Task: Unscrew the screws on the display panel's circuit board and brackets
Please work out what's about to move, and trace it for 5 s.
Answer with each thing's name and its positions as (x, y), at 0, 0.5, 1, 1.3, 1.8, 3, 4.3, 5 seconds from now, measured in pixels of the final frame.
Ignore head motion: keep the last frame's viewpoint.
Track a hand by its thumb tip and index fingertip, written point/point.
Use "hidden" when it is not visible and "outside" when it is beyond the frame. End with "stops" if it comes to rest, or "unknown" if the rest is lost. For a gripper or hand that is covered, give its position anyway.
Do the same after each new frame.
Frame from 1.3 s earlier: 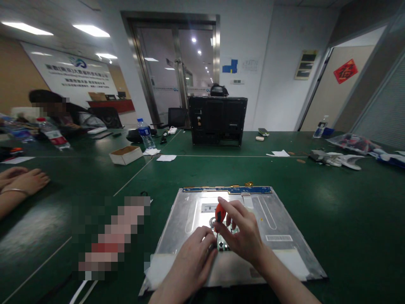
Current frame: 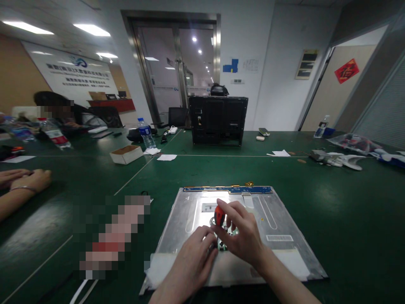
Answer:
orange-handled screwdriver: (219, 220) (220, 219) (221, 219) (219, 221) (220, 221) (220, 220) (235, 207) (255, 181)
left hand: (213, 250)/(219, 249) (213, 250)/(221, 246) (213, 250)/(220, 248) (211, 249)/(218, 248) (211, 249)/(217, 246) (212, 250)/(220, 247) (206, 235)/(212, 234) (218, 210)/(221, 205)
right hand: (216, 224)/(216, 202) (218, 225)/(219, 205) (221, 227)/(220, 201) (218, 225)/(217, 204) (219, 225)/(218, 203) (221, 228)/(219, 203) (235, 208)/(243, 193) (257, 177)/(267, 175)

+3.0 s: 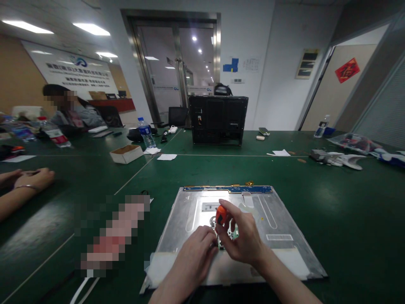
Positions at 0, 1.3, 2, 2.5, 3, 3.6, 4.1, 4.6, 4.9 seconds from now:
orange-handled screwdriver: (220, 220) (235, 206) (255, 180) (260, 184) (258, 185) (262, 181) stops
left hand: (212, 249)/(220, 247) (206, 234)/(212, 233) (218, 209)/(221, 204) (221, 204)/(216, 206) (215, 206)/(215, 209) (235, 206)/(240, 209) (241, 208)/(246, 211) (240, 214)/(244, 219) (240, 215)/(244, 220)
right hand: (221, 227)/(219, 203) (235, 208)/(243, 192) (257, 176)/(267, 174) (261, 179)/(269, 180) (259, 181)/(266, 181) (263, 177)/(271, 177) stops

